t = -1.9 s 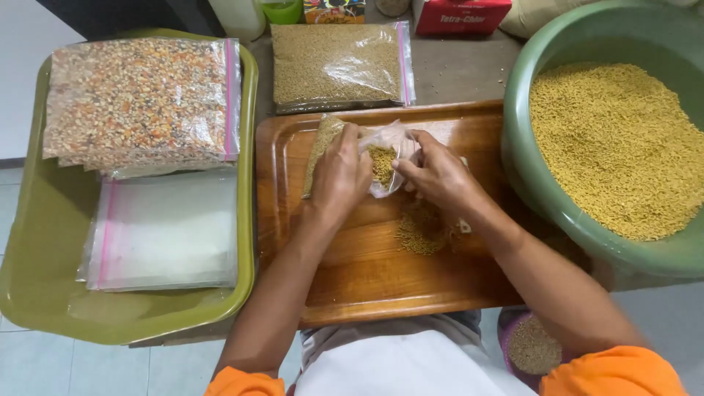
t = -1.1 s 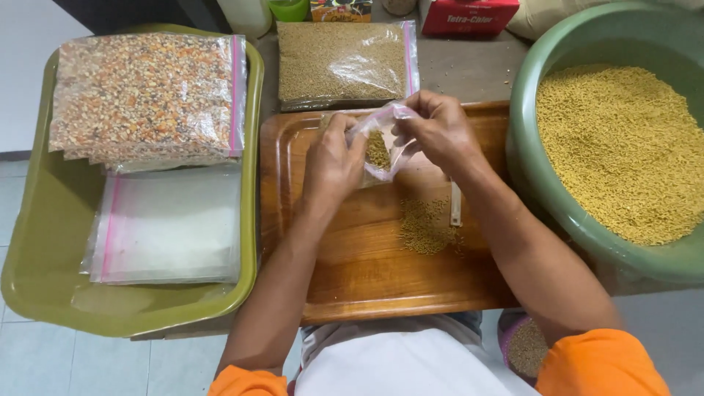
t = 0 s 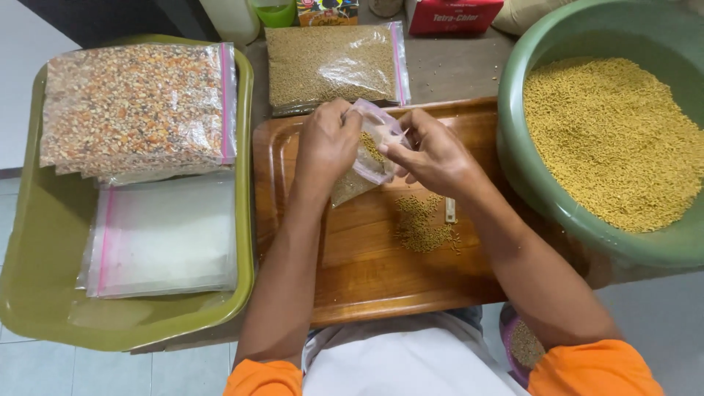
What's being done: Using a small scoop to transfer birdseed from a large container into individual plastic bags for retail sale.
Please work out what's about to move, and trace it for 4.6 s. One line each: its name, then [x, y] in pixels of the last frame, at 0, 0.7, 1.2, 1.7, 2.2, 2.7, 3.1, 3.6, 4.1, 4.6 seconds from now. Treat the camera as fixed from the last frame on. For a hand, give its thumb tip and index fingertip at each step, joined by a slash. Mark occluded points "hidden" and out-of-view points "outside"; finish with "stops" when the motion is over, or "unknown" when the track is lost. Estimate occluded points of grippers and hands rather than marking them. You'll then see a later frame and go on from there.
small clear zip bag of birdseed: [365, 156] [365, 148] [360, 149] [358, 148] [368, 147] [377, 152] [379, 153] [382, 149] [378, 151] [370, 153]
small translucent plastic scoop: [450, 200] [450, 200] [450, 200] [450, 200] [450, 200] [450, 200] [450, 200] [450, 181] [451, 169] [449, 168]
left hand: [358, 118]/[358, 132] [348, 126]/[333, 97] [339, 118]/[342, 126] [335, 116]/[340, 102] [353, 105]/[319, 79] [355, 181]/[356, 136] [373, 177]/[400, 146] [371, 157]/[383, 113] [360, 161]/[354, 130] [399, 227]/[399, 202]
right hand: [386, 150]/[393, 136] [397, 105]/[392, 104] [379, 126]/[382, 131] [380, 135]/[374, 133] [389, 142]/[380, 132] [411, 157]/[407, 128] [399, 133]/[399, 120] [393, 168]/[408, 151] [449, 207]/[457, 195] [443, 208]/[453, 193]

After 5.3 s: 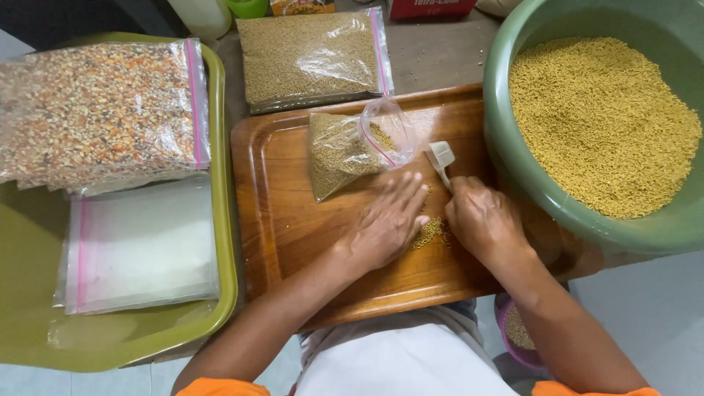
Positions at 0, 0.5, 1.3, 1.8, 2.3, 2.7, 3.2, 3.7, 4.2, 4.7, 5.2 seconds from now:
small translucent plastic scoop: [441, 162] [453, 179] [486, 203] [442, 235] [424, 233] [441, 209] [391, 137] [446, 182] [454, 193] [409, 215] [429, 208]
small pile of yellow birdseed pellets: [425, 227] [411, 219] [414, 223] [408, 220] [403, 213] [406, 223] [406, 223] [406, 223] [406, 223] [408, 223] [407, 233]
left hand: [430, 218]/[427, 187] [403, 236]/[385, 197] [408, 257]/[393, 211] [417, 279]/[403, 240] [417, 268]/[416, 233] [404, 262]/[408, 223] [393, 258]/[389, 221] [391, 240]/[386, 207] [399, 247]/[393, 213] [407, 248]/[402, 213] [392, 253]/[398, 209]
right hand: [453, 200]/[457, 193] [469, 218]/[473, 211] [491, 244]/[495, 240] [447, 277]/[451, 269] [431, 274]/[426, 263] [449, 247]/[442, 242] [423, 163]/[424, 169] [458, 217]/[460, 211] [465, 233]/[465, 223] [415, 252]/[414, 244] [446, 240]/[436, 236]

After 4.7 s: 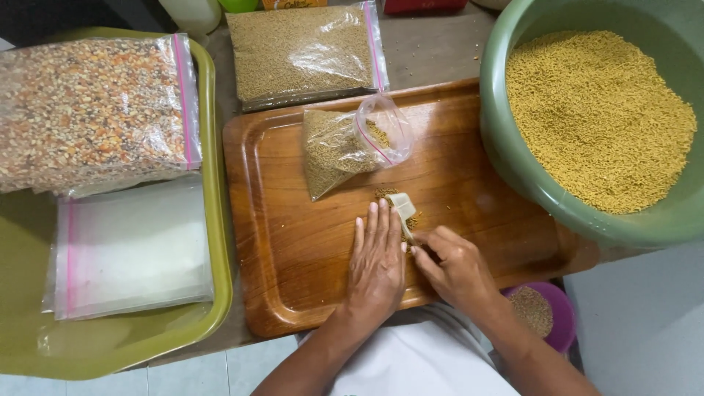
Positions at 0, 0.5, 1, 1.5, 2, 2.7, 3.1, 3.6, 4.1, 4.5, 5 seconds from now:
small translucent plastic scoop: [404, 213] [424, 205] [388, 131] [444, 173] [467, 193] [491, 213] [504, 202] [441, 203] [425, 203] [408, 250] [435, 202]
small pile of yellow birdseed pellets: [403, 220] [402, 231] [402, 231] [405, 237] [400, 233] [426, 229] [418, 225] [409, 220] [408, 217] [400, 217] [402, 218]
left hand: [402, 246]/[397, 210] [387, 251]/[393, 206] [361, 221]/[374, 185] [396, 224]/[405, 192] [412, 272]/[386, 204] [445, 241]/[430, 186] [453, 211]/[441, 176] [430, 239]/[398, 182] [407, 225]/[396, 183] [379, 229]/[381, 194] [387, 241]/[378, 206]
right hand: [410, 250]/[409, 241] [442, 237]/[431, 233] [422, 162]/[416, 161] [457, 209]/[453, 198] [476, 234]/[476, 222] [496, 253]/[496, 238] [504, 242]/[508, 228] [445, 239]/[447, 226] [448, 240]/[442, 220] [449, 273]/[436, 256] [454, 238]/[452, 222]

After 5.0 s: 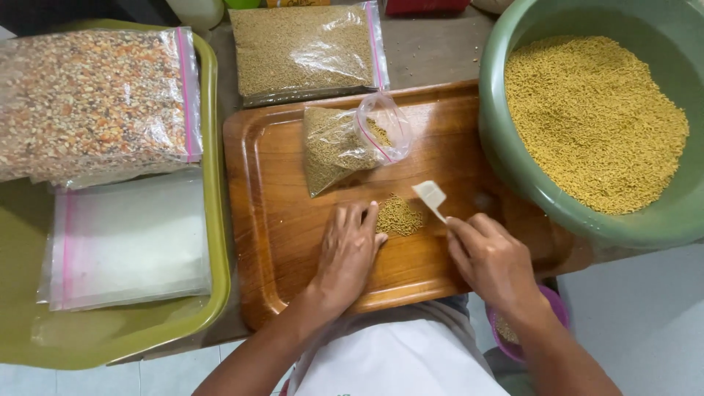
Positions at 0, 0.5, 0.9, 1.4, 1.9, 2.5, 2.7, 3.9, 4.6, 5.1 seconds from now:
small translucent plastic scoop: [432, 200] [421, 219] [407, 225] [426, 188] [401, 132] [397, 201] [411, 200] [400, 223] [422, 187] [406, 118]
small pile of yellow birdseed pellets: [399, 216] [397, 214] [391, 209] [392, 222] [392, 222] [393, 227] [392, 224] [394, 230] stops
left hand: [384, 238]/[376, 203] [387, 233]/[384, 211] [387, 230]/[398, 220] [378, 224]/[386, 209] [374, 224]/[376, 210] [375, 232]/[376, 202] [376, 240]/[370, 211] [382, 231]/[390, 215] [389, 224]/[395, 209] [368, 180]/[339, 115]
right hand: [451, 236]/[450, 220] [426, 257]/[425, 242] [415, 262]/[410, 248] [443, 225]/[435, 209] [425, 169]/[418, 159] [429, 229]/[423, 219] [442, 231]/[432, 219] [409, 265]/[403, 244] [435, 232]/[429, 210] [436, 157]/[425, 144]

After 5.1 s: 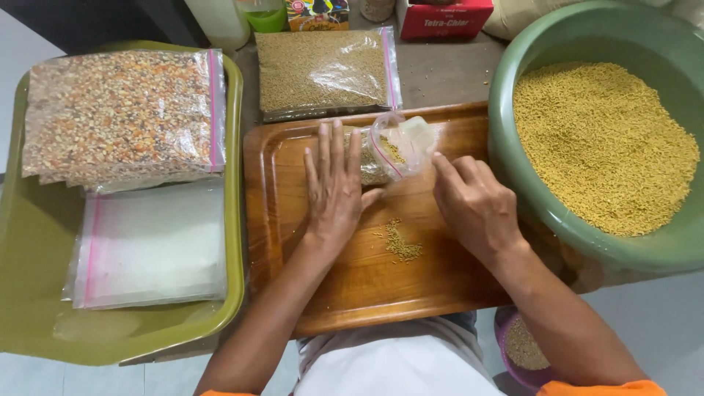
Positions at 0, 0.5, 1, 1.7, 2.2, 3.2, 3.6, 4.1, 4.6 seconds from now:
small translucent plastic scoop: [419, 136] [411, 200] [443, 213] [447, 218] [446, 239] [436, 278] [430, 245] [422, 234] [407, 239]
left hand: [380, 194]/[355, 132] [372, 188]/[347, 131] [371, 276]/[339, 228] [342, 265]/[310, 227] [415, 258]/[409, 213] [386, 242]/[399, 211] [388, 258]/[389, 221] [394, 255]/[389, 230] [392, 246]/[396, 236]
right hand: [448, 174]/[437, 161] [443, 224]/[432, 212] [465, 244]/[459, 225] [463, 248]/[460, 232] [474, 259]/[468, 250] [473, 303]/[460, 288] [457, 278]/[456, 258] [429, 264]/[430, 264] [415, 270]/[414, 269]

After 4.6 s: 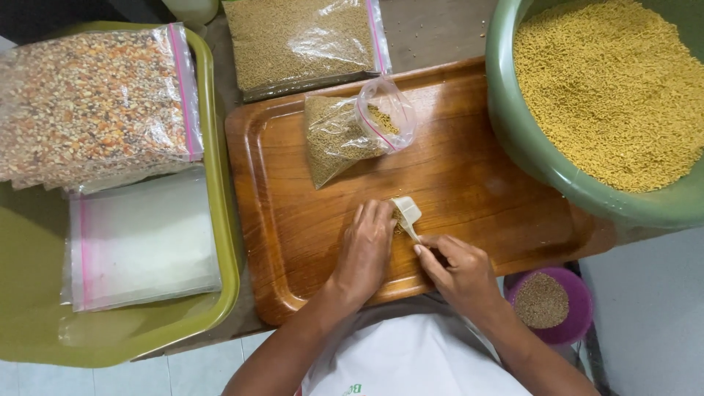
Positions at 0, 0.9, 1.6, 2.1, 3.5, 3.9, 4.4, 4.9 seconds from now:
small translucent plastic scoop: [407, 216] [397, 114] [426, 178] [441, 169] [415, 208] [400, 220] [426, 182] [401, 120]
left hand: [392, 224]/[395, 212] [378, 213]/[381, 203] [384, 221]/[385, 191] [388, 227]/[388, 199] [388, 232]/[386, 216] [385, 227]/[387, 227] [377, 221]/[380, 212] [373, 229]/[377, 211]
right hand: [417, 248]/[416, 245] [413, 148]/[418, 149] [440, 208]/[445, 206] [464, 204]/[461, 191] [423, 240]/[432, 246] [411, 251]/[416, 254] [444, 217]/[438, 214] [427, 152]/[432, 158]

